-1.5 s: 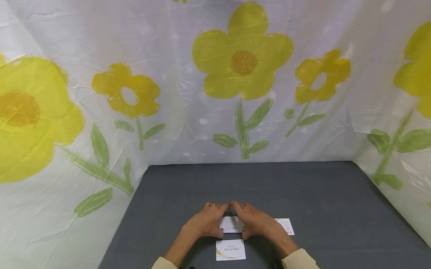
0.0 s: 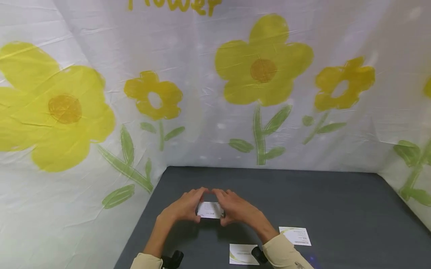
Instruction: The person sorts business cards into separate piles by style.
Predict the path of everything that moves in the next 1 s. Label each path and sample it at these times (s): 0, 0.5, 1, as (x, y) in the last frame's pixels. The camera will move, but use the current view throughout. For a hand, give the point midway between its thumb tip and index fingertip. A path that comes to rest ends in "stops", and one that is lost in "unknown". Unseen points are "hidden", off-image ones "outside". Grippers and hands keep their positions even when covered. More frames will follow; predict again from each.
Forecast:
white business card with leafy corners: (211, 210) (207, 219) (207, 219)
left hand: (201, 205) (198, 215) (201, 217)
right hand: (213, 205) (209, 212) (215, 214)

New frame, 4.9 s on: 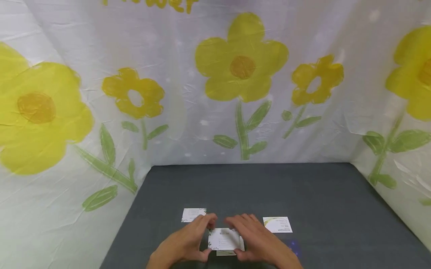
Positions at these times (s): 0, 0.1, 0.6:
white business card with leafy corners: (224, 239) (214, 229) (192, 210)
left hand: (210, 233) (201, 224) (180, 207)
right hand: (225, 234) (215, 224) (191, 205)

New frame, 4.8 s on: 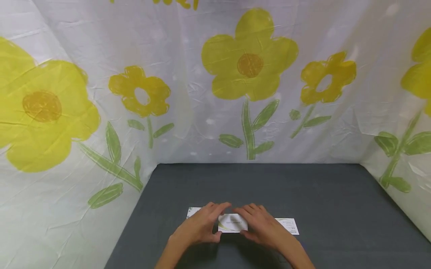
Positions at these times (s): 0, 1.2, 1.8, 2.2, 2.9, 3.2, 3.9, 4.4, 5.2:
white business card with yellow swoosh: (233, 223) (230, 214) (230, 213) (230, 213) (230, 213) (230, 213) (230, 213) (230, 213) hidden
white business card with yellow swoosh: (288, 226) (288, 226) (288, 226) (288, 226) (285, 226) (285, 226) (267, 213) (231, 213) (227, 215)
left hand: (222, 218) (226, 213) (237, 228) (264, 226) (273, 222) (274, 223) (257, 209) (223, 210) (221, 213)
right hand: (233, 220) (236, 215) (263, 226) (292, 227) (285, 227) (285, 225) (270, 210) (235, 209) (232, 214)

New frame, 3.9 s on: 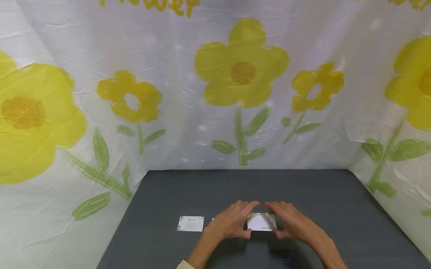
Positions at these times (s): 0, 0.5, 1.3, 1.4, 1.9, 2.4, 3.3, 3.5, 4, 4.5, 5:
white business card with yellow swoosh: (261, 222) (225, 221) (221, 224) stops
dark blue business card: (284, 257) (284, 257) (284, 257) (284, 257) (284, 257) (284, 257) (286, 259) (288, 250) (284, 244) (262, 222) (258, 225)
left hand: (250, 216) (216, 217) (214, 221) (215, 220) (247, 230) (266, 254) (275, 251) (274, 242) (268, 236) (250, 217) (245, 229)
right hand: (263, 217) (228, 217) (225, 222) (228, 220) (275, 231) (286, 251) (285, 254) (290, 242) (285, 241) (264, 219) (258, 224)

